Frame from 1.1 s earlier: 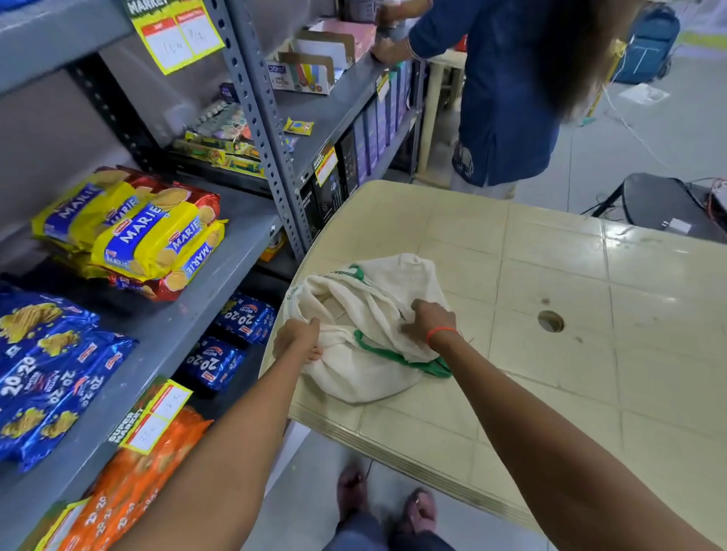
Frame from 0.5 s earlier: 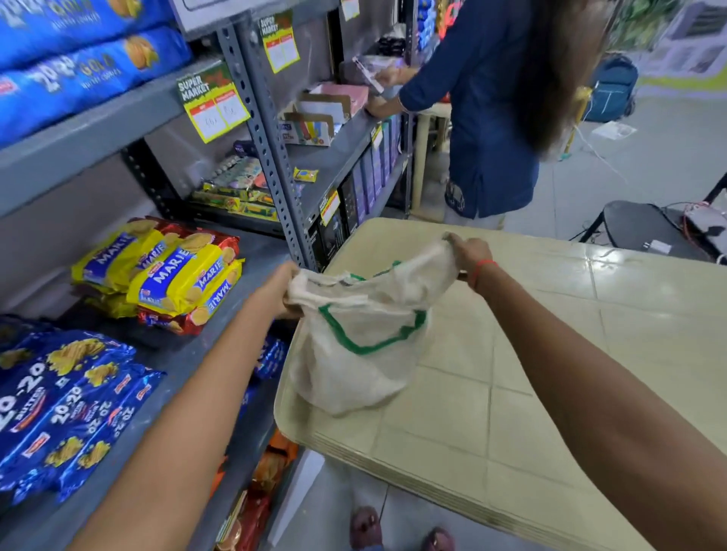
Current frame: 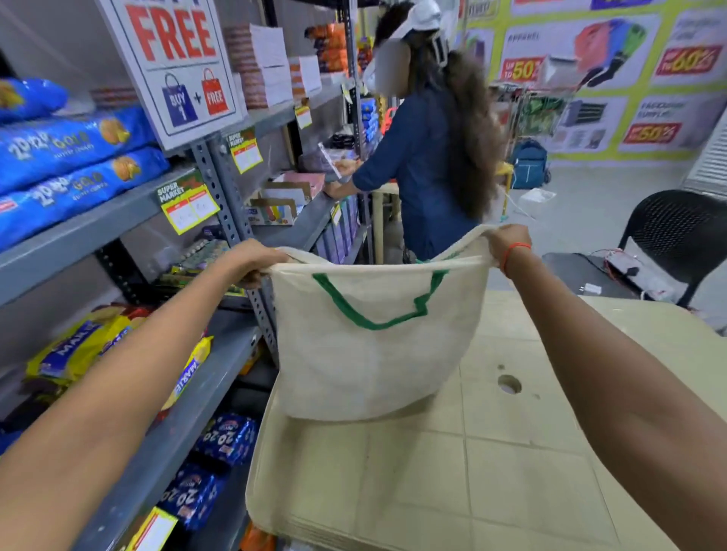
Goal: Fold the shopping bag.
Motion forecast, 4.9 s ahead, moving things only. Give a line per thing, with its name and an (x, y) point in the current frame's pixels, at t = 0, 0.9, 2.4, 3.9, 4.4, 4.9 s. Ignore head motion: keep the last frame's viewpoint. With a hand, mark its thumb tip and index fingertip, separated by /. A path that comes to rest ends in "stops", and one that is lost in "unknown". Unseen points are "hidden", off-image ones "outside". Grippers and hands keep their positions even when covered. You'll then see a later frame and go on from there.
cream cloth shopping bag with green handles: (373, 332) (391, 228) (413, 400) (398, 426) (397, 397) (397, 388)
left hand: (287, 265)/(269, 267) (260, 175)/(275, 165) (359, 386)/(344, 361) (375, 481)/(363, 480) (373, 358)/(362, 340) (369, 422)/(366, 412)
right hand: (479, 234)/(486, 235) (553, 167)/(543, 147) (446, 390)/(463, 380) (437, 492)/(450, 494) (423, 352)/(432, 337) (408, 423)/(409, 411)

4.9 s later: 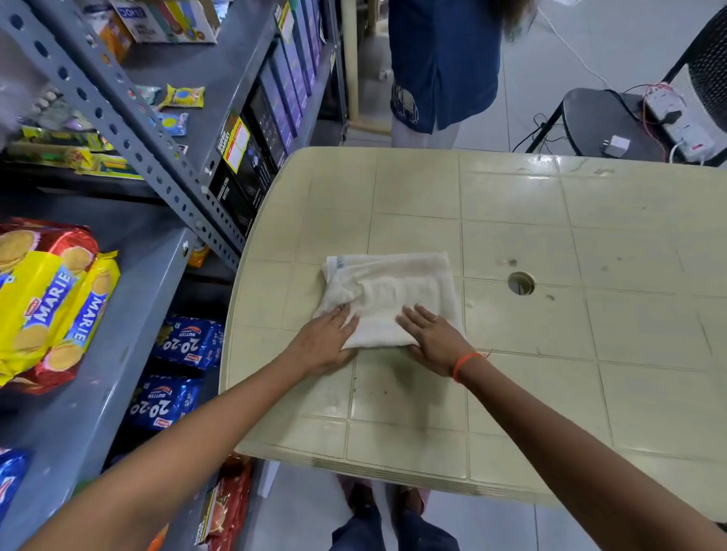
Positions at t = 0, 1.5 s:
cream cloth shopping bag with green handles: (389, 300) (313, 347)
left hand: (356, 345)/(351, 328) (309, 371)/(301, 332)
right hand: (403, 344)/(403, 324) (314, 361)/(324, 327)

